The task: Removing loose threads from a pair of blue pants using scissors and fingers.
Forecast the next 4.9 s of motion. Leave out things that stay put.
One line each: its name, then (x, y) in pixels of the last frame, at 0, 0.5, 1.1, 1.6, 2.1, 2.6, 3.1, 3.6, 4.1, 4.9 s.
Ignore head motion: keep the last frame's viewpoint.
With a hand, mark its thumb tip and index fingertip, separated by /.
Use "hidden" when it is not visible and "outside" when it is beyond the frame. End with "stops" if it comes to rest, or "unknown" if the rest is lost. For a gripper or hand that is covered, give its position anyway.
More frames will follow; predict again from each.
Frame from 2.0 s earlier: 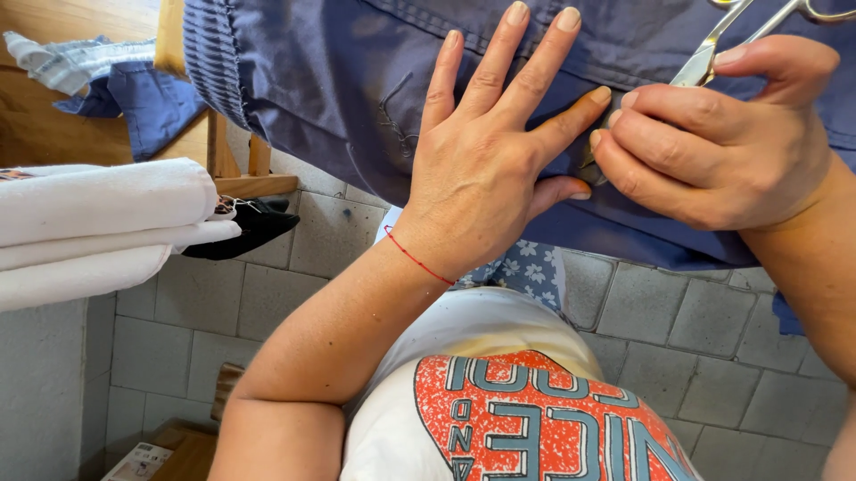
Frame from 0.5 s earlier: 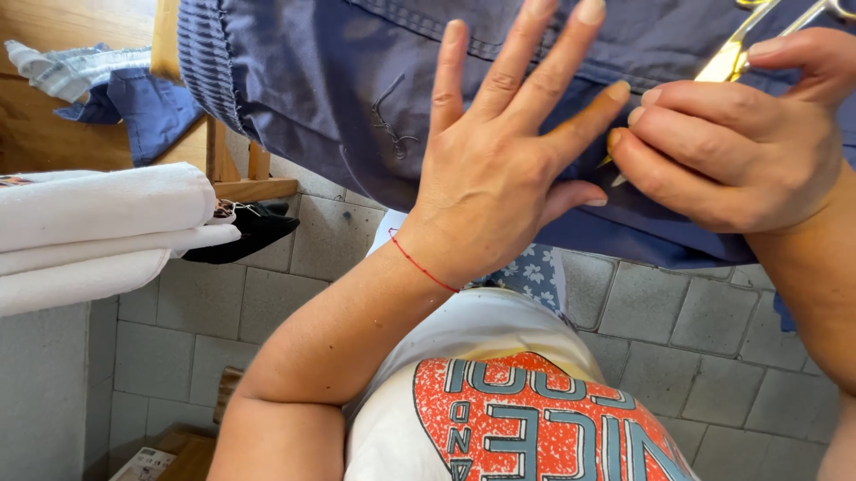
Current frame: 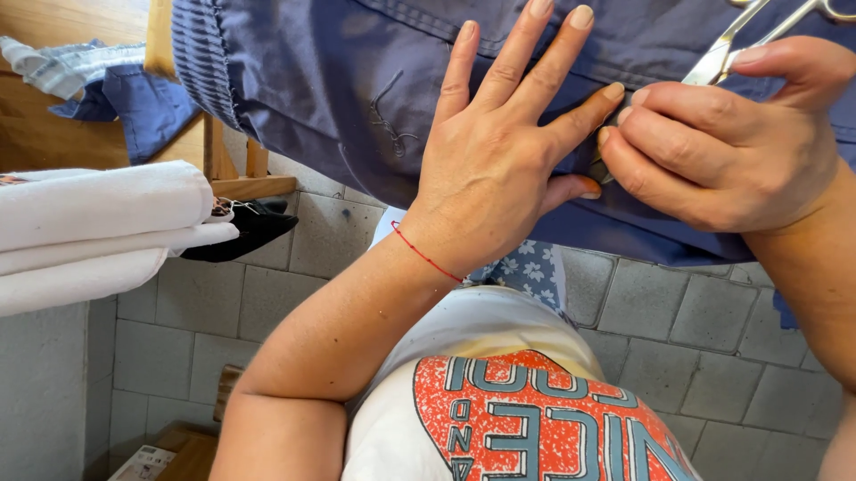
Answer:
small metal scissors with gold handles: (712, 64) (721, 66) (689, 93) (726, 69) (719, 104) (746, 78) (739, 86) (824, 122) (748, 98) (702, 116)
left hand: (585, 197)/(617, 90) (571, 203)/(615, 89) (564, 200)/(617, 89) (567, 202)/(617, 90) (565, 199)/(618, 90) (588, 191)/(640, 103) (589, 196)/(634, 105) (583, 196)/(630, 101) (592, 197)/(653, 98) (591, 197)/(649, 99)
right hand: (627, 142)/(619, 147) (653, 136)/(623, 141) (628, 162)/(616, 180) (651, 136)/(627, 149) (643, 171)/(632, 195) (655, 146)/(634, 155) (651, 148)/(631, 148) (721, 201)/(693, 209) (654, 154)/(638, 153) (632, 190)/(628, 198)

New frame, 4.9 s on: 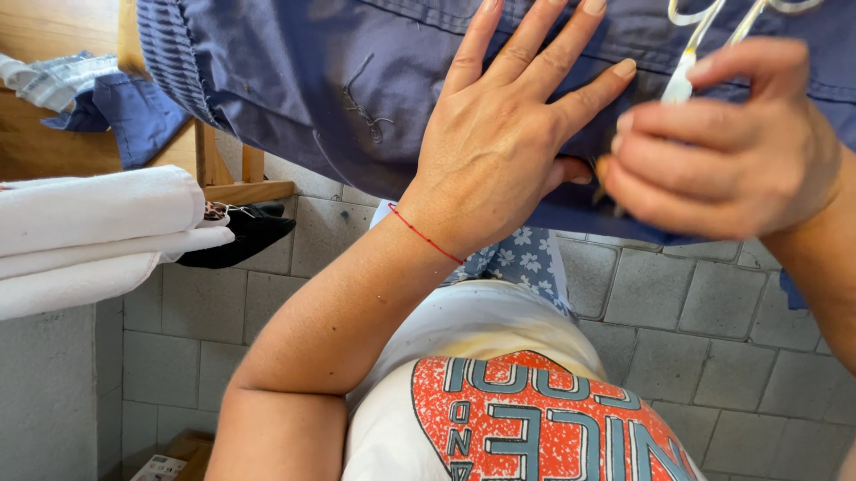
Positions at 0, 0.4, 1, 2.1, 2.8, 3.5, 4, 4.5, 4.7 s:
small metal scissors with gold handles: (682, 80) (770, 67) (737, 60) (852, 69) (782, 65) (749, 57) (713, 84) (737, 66) (738, 59)
left hand: (578, 176)/(629, 69) (593, 190)/(653, 72) (581, 180)/(644, 67) (576, 183)/(646, 74) (540, 164)/(584, 150) (583, 166)/(609, 101) (562, 181)/(607, 92) (569, 166)/(601, 98) (567, 169)/(600, 98)
right hand: (616, 163)/(612, 171) (674, 130)/(650, 141) (647, 121)/(621, 132) (735, 118)/(701, 122) (654, 117)/(638, 132) (638, 116)/(622, 127) (643, 152)/(626, 165) (629, 120)/(617, 128) (627, 118)/(614, 126)

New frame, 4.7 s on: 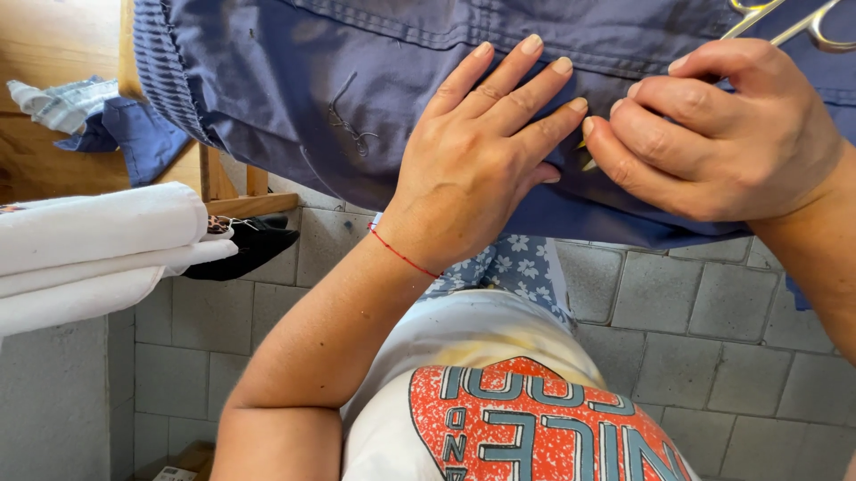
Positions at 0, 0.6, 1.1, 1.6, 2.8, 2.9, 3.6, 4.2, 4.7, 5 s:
small metal scissors with gold handles: (712, 67) (756, 88) (752, 56) (727, 59) (761, 64) (666, 159) (603, 212) (593, 209) (691, 261) (593, 236)
left hand: (555, 176)/(581, 107) (554, 189)/(589, 122) (545, 188)/(554, 187) (552, 186)/(564, 186) (573, 155)/(573, 161) (575, 162)/(572, 167) (547, 174)/(558, 176) (548, 181)/(556, 178) (573, 176)/(577, 152) (592, 140)/(577, 149)
right hand: (608, 126)/(596, 133) (657, 156)/(635, 170) (639, 112)/(633, 132) (635, 118)/(618, 130) (655, 137)/(644, 138) (679, 145)/(678, 134) (580, 207)/(585, 209) (571, 201)/(577, 205) (715, 224)/(728, 230) (573, 220)/(584, 221)

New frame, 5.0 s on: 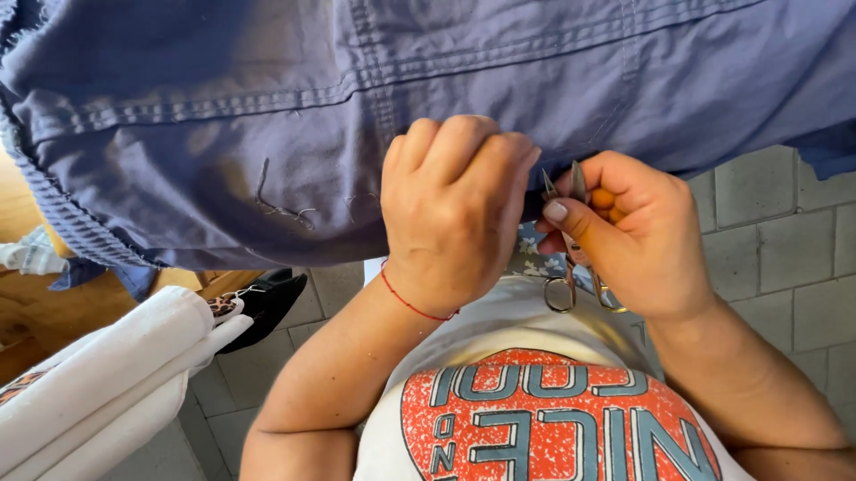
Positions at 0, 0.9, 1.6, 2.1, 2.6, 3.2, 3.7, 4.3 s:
small metal scissors with gold handles: (574, 216) (559, 201) (621, 184) (623, 233) (570, 210) (566, 207) (563, 198) (612, 221)
left hand: (528, 145)/(517, 157) (498, 136)/(499, 146) (500, 147)/(502, 134) (536, 156)/(535, 158) (494, 171)/(496, 178) (490, 172)/(495, 176) (494, 171)/(497, 174) (525, 148)/(544, 146)
right hand: (547, 206)/(559, 204) (532, 190)/(546, 191) (639, 155)/(657, 151) (604, 226)/(615, 217) (546, 194)/(557, 192) (538, 196)/(552, 194) (541, 181)/(553, 181) (590, 212)/(607, 201)

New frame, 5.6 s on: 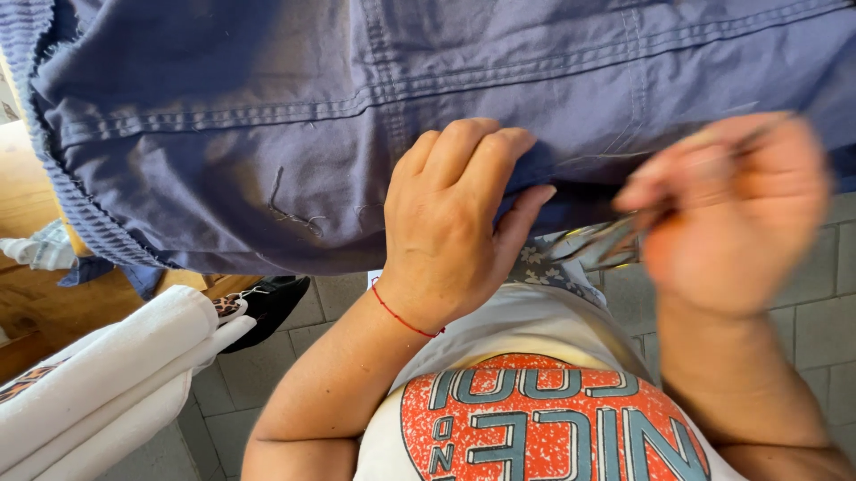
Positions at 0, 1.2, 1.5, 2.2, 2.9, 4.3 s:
small metal scissors with gold handles: (675, 195) (576, 208) (576, 207) (617, 236) (578, 204) (585, 203)
left hand: (545, 180)/(528, 141) (517, 146)/(523, 159) (522, 149)/(524, 158) (546, 149)/(546, 159) (523, 138)/(524, 156) (533, 131)/(536, 147)
right hand: (703, 149)/(705, 155) (554, 195)/(565, 198) (556, 191)/(568, 193) (599, 221)/(612, 211) (553, 189)/(565, 191) (560, 186)/(573, 189)

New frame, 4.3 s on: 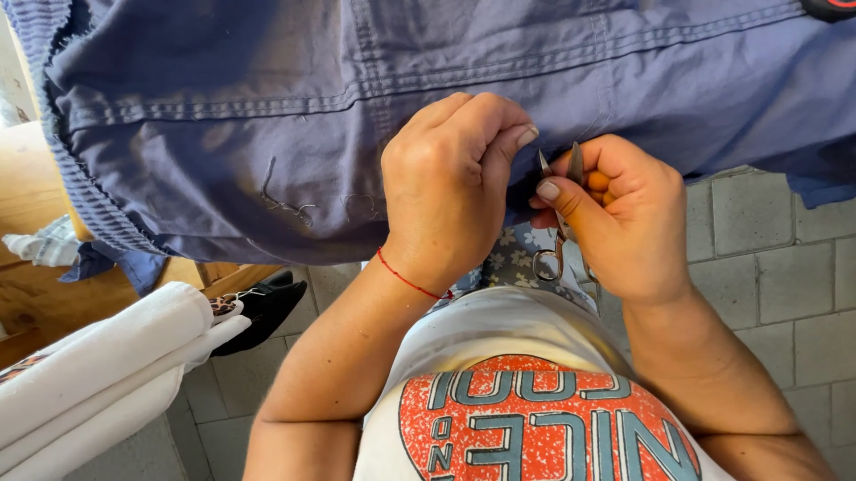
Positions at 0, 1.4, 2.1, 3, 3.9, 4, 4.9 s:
small metal scissors with gold handles: (567, 196) (568, 200) (568, 195) (575, 202) (686, 189) (724, 191) (583, 204)
left hand: (513, 123)/(516, 138) (520, 128)/(517, 143) (522, 132)/(517, 144) (531, 126)/(532, 138) (567, 156)/(560, 144) (564, 143)/(558, 153) (548, 134)/(530, 148)
right hand: (543, 181)/(556, 183) (548, 184)/(560, 185) (546, 178)/(560, 180) (554, 189)/(567, 187) (699, 159)/(720, 163) (735, 159)/(755, 162) (557, 191)/(574, 192)

